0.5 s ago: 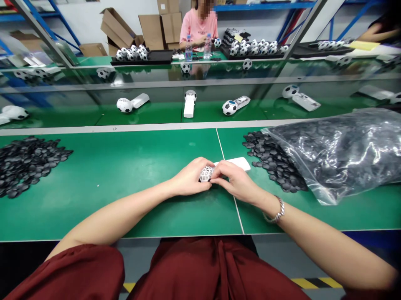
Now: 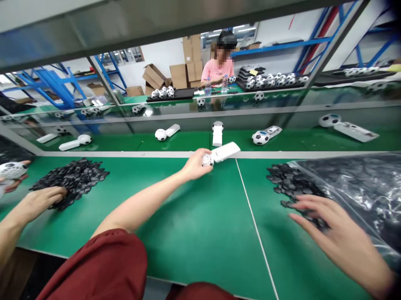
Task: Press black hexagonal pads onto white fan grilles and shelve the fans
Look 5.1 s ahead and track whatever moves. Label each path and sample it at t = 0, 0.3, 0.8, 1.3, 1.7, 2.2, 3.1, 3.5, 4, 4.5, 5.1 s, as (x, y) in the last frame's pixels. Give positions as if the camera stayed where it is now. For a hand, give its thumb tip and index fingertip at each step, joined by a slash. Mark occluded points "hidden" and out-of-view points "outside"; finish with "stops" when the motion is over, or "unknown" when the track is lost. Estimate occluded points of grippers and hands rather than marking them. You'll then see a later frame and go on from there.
white soccer-ball handheld fan: (219, 155) (200, 130) outside stops
white soccer-ball handheld fan: (167, 133) (167, 133) (185, 128) (211, 174) (243, 203) (245, 214) (259, 230) (258, 230) (256, 228) (261, 229) (238, 226)
black hexagonal pad: hidden hidden hidden hidden (301, 221) (288, 203) (283, 221) (264, 240) (262, 235) (260, 237) hidden
black hexagonal pad: hidden hidden hidden hidden hidden hidden hidden hidden hidden (298, 217) (280, 211)
left hand: (210, 168)/(211, 154) (199, 136)/(196, 132) (178, 135)/(171, 129) (194, 172)/(211, 152) (247, 213)/(253, 180) (254, 228)/(242, 192) (256, 240)/(266, 206) (260, 246)/(264, 204) (264, 242)/(264, 209) (257, 242)/(258, 209) (222, 223)/(248, 213)

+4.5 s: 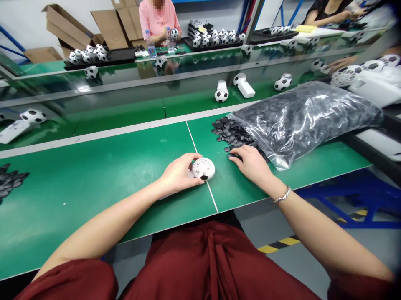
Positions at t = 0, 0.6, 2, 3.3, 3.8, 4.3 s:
white soccer-ball handheld fan: (198, 170) (179, 174) (171, 168) (180, 165) (181, 165) (180, 161)
black hexagonal pad: (231, 155) (219, 155) (185, 177) (184, 181) (181, 181) (180, 180)
black hexagonal pad: hidden hidden hidden hidden (208, 170) (193, 178)
left hand: (202, 182)/(202, 158) (174, 179)/(194, 163) (194, 183)/(189, 159) (192, 188)/(192, 163) (188, 187)/(194, 165) (195, 185)/(195, 167)
right hand: (230, 157)/(230, 155) (220, 154)/(219, 156) (192, 177)/(186, 180) (224, 163)/(225, 164) (210, 168)/(207, 170) (193, 178)/(194, 178)

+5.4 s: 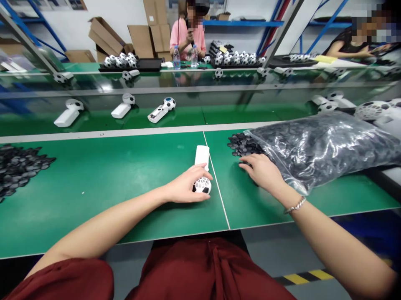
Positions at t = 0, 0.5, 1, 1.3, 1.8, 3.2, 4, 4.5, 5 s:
white soccer-ball handheld fan: (202, 172) (204, 174) (207, 174) (207, 175) (205, 177) (205, 175) (206, 175) (197, 162) (189, 152)
black hexagonal pad: (206, 190) (192, 186) hidden hidden hidden hidden hidden hidden hidden
black hexagonal pad: hidden (241, 165) (237, 166) (239, 169) (233, 165) (206, 183) (201, 185) hidden hidden
left hand: (207, 197)/(213, 182) (194, 195)/(204, 172) (201, 195)/(207, 174) (199, 195)/(206, 172) (194, 194)/(204, 171) (196, 192)/(202, 172) (200, 189)/(204, 175) unknown
right hand: (238, 165)/(238, 163) (243, 166)/(241, 167) (237, 167)/(237, 166) (239, 169)/(240, 168) (234, 165)/(232, 165) (207, 183)/(207, 185) (200, 186)/(202, 184) unknown

